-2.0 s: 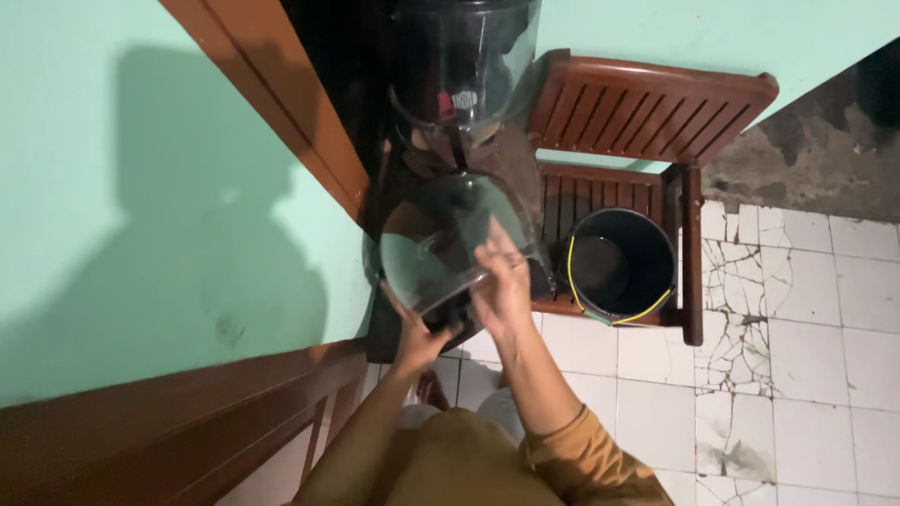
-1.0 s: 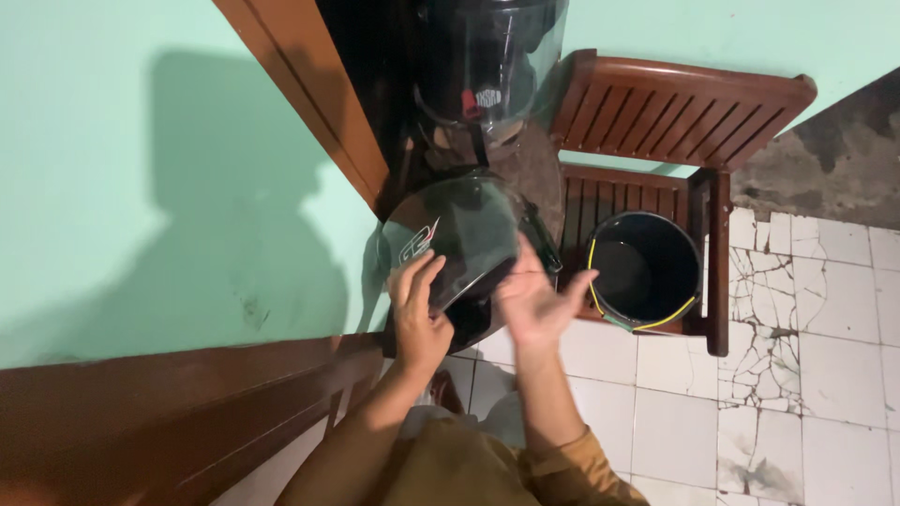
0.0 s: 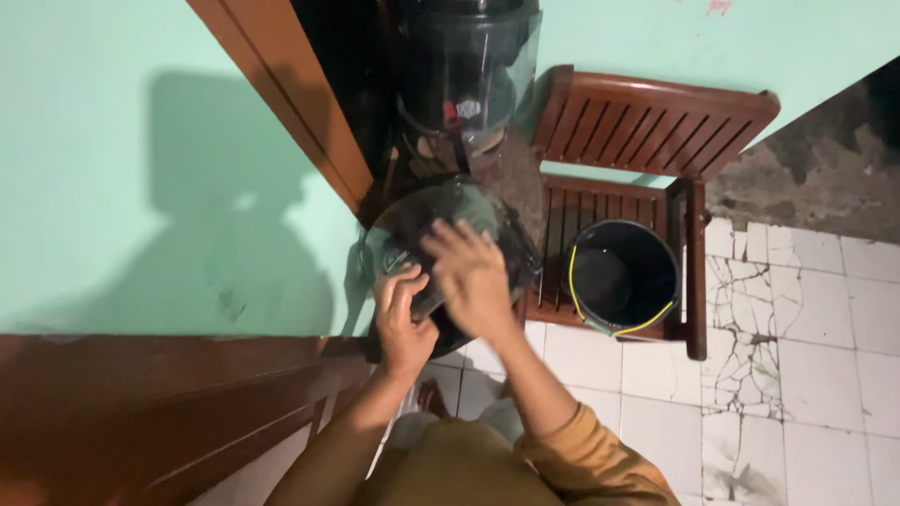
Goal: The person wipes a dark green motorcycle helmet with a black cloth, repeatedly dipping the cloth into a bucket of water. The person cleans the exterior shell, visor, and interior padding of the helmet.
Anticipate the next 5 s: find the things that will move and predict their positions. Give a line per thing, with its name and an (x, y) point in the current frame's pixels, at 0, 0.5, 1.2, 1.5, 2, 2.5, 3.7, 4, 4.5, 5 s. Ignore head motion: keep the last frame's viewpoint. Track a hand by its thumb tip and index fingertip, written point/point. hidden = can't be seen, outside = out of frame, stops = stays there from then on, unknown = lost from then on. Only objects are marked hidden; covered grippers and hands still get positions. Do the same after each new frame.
dark green motorcycle helmet with clear visor: (447, 256) (449, 255) (456, 252) (463, 243) (475, 235) (479, 228) (454, 240) (461, 249) (474, 240) (467, 246)
black cloth: (443, 242) (494, 286) (506, 302) (488, 232) (464, 215) (507, 224) (486, 232) (486, 227) (480, 240) (485, 273)
left hand: (421, 304)/(423, 278) (432, 304)/(442, 270) (434, 311)/(446, 274) (421, 304)/(436, 276) (435, 292)/(450, 268) (461, 274)/(472, 239) (432, 259)/(409, 193) (467, 269)/(454, 201) (489, 285)/(460, 220) (530, 236)/(508, 203)
right hand: (444, 270)/(434, 244) (531, 256)/(493, 251) (541, 277)/(527, 271) (489, 255)/(487, 230) (468, 235)/(456, 221) (503, 224)/(496, 216) (499, 209)/(496, 192) (517, 195)/(510, 199) (492, 246)/(484, 235) (477, 280)/(472, 264)

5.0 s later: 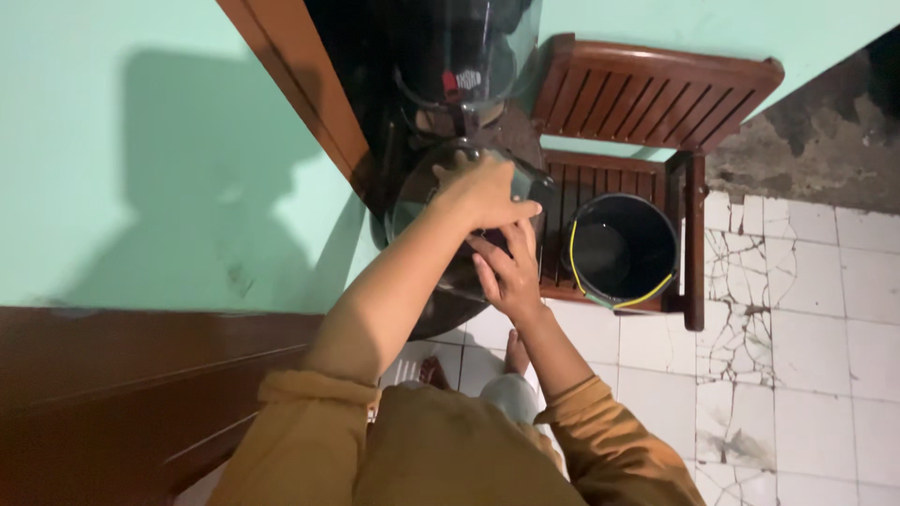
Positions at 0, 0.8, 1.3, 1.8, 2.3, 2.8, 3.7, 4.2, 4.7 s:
dark green motorcycle helmet with clear visor: (467, 222) (471, 207) (473, 213) (469, 225) (485, 211) (479, 210) (498, 235) (511, 217) (509, 209)
black cloth: (485, 250) (529, 277) (497, 228) (524, 240) (520, 211) (494, 203) (542, 211) (481, 240) (504, 191)
left hand: (532, 212)/(509, 180) (532, 163)/(501, 157) (532, 158)/(512, 156) (501, 165)/(489, 165) (480, 214)/(464, 223) (447, 220)/(442, 187) (427, 209)/(421, 172) (475, 147)/(472, 126) (491, 144)/(493, 118)
right hand: (477, 257)/(472, 241) (558, 295)/(551, 278) (502, 235)/(511, 217) (522, 249)/(541, 232) (553, 200)/(551, 191) (506, 192)/(503, 174) (549, 218)/(564, 175) (488, 227)/(462, 201) (509, 172)/(512, 147)

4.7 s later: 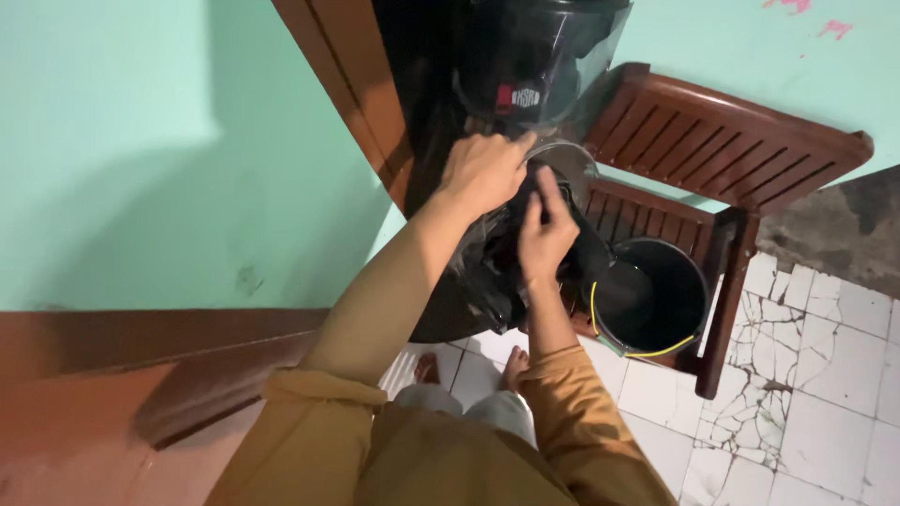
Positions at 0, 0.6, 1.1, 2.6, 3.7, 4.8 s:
black cloth: (526, 218) (468, 265) (467, 275) (494, 240) (520, 262) (473, 230)
left hand: (522, 166)/(530, 138) (514, 165)/(531, 137) (520, 163)/(538, 136) (479, 273)/(463, 199) (462, 270)/(443, 211) (455, 265)/(428, 208)
right hand: (536, 198)/(544, 173) (471, 253)/(454, 232) (477, 274)/(456, 249) (486, 249)/(479, 218) (525, 261)/(534, 230) (473, 242)/(461, 209)

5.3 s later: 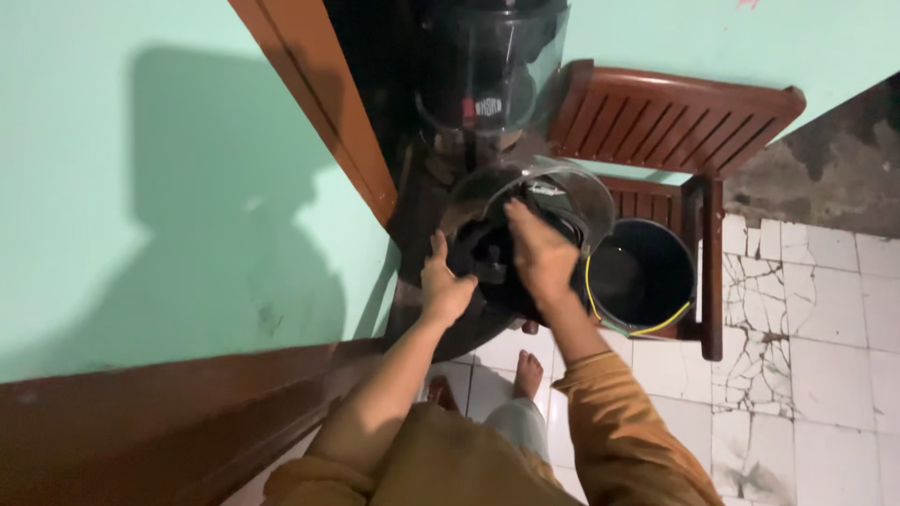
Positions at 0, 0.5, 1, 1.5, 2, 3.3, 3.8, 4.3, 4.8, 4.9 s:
dark green motorcycle helmet with clear visor: (523, 246) (531, 258) (534, 254) (536, 250) (536, 252) (477, 259) (485, 261) stops
black cloth: (523, 239) (484, 253) (499, 253) (480, 258) (486, 263) (522, 239) (503, 249) (494, 260) (493, 268) (489, 270)
left hand: (471, 278)/(436, 231) (484, 279)/(449, 233) (485, 281)/(451, 230) (487, 275)/(455, 233) (480, 288)/(446, 240) (450, 307)/(418, 267) (472, 238)/(479, 207) (464, 227)/(468, 218) stops
right hand: (524, 233)/(514, 210) (490, 262)/(469, 228) (507, 232)/(493, 216) (489, 264)/(467, 240) (495, 247)/(481, 215) (513, 239)/(515, 217) (515, 241)/(510, 212) (506, 246)/(503, 218) (511, 241)/(503, 211) (501, 247)/(491, 216)

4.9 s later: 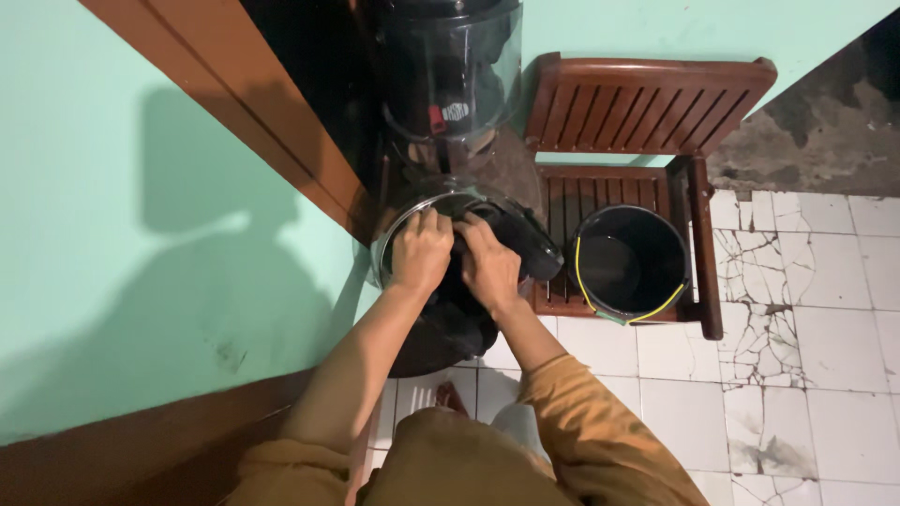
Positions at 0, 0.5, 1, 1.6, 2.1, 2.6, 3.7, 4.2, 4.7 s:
dark green motorcycle helmet with clear visor: (464, 261) (466, 268) (467, 268) (462, 266) (441, 279) (446, 269) (485, 259) (486, 247) (486, 247)
black cloth: (464, 274) (473, 268) (462, 257) (466, 249) (524, 225) (525, 264) (542, 297) (515, 278) (497, 285)
left hand: (436, 232)/(439, 227) (435, 233)/(438, 227) (433, 241)/(435, 233) (428, 244)/(427, 230) (414, 253)/(418, 240) (492, 295)/(443, 274) (447, 264)/(475, 256) (462, 257)/(480, 271) (456, 263)/(469, 277)
right hand: (475, 250)/(460, 221) (489, 235)/(490, 202) (465, 256)/(459, 218) (465, 274)/(449, 247) (520, 218)/(500, 190) (520, 232)/(514, 221) (551, 245)/(553, 214) (515, 257)/(504, 238) (501, 288)/(488, 267)

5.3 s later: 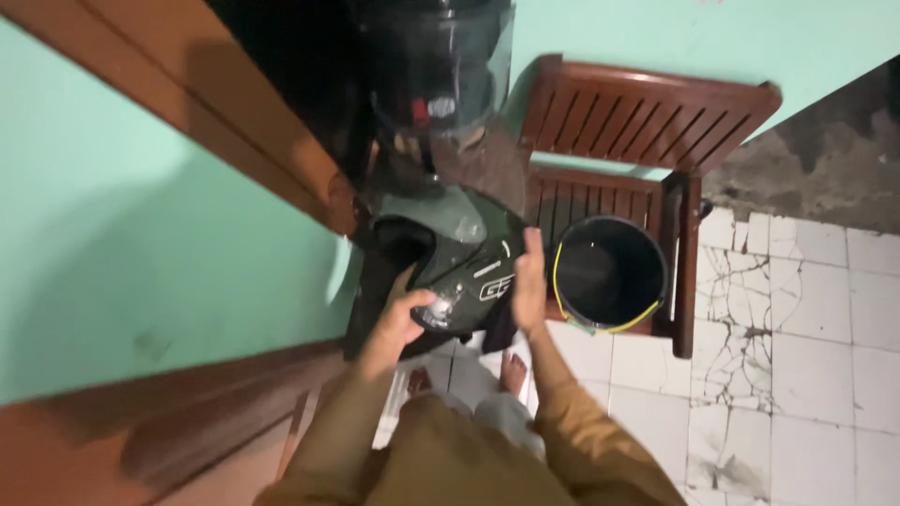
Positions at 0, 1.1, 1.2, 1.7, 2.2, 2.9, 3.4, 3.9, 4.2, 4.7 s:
dark green motorcycle helmet with clear visor: (453, 260) (454, 251) (455, 252) (468, 252) (462, 245) (467, 256) (472, 244) (474, 235) stops
black cloth: (506, 309) (493, 295) (494, 300) (460, 290) (483, 291) (516, 282) (575, 258) (524, 304) (526, 242) (526, 248)
left hand: (430, 295)/(445, 261) (440, 291)/(452, 299) (464, 286)/(472, 293) (419, 260)/(455, 242) (453, 251)/(467, 251) (476, 266)/(473, 252) (398, 259)/(427, 235) (403, 234)/(429, 212) (406, 224)/(437, 206) (400, 234)/(428, 209)
right hand: (520, 262)/(526, 233) (491, 259)/(479, 233) (497, 256)/(485, 229) (447, 275)/(428, 256) (491, 256)/(482, 228) (515, 290)/(521, 254) (576, 258)/(589, 216) (498, 329)/(486, 293) (499, 242)/(483, 201) (495, 228)/(475, 191)

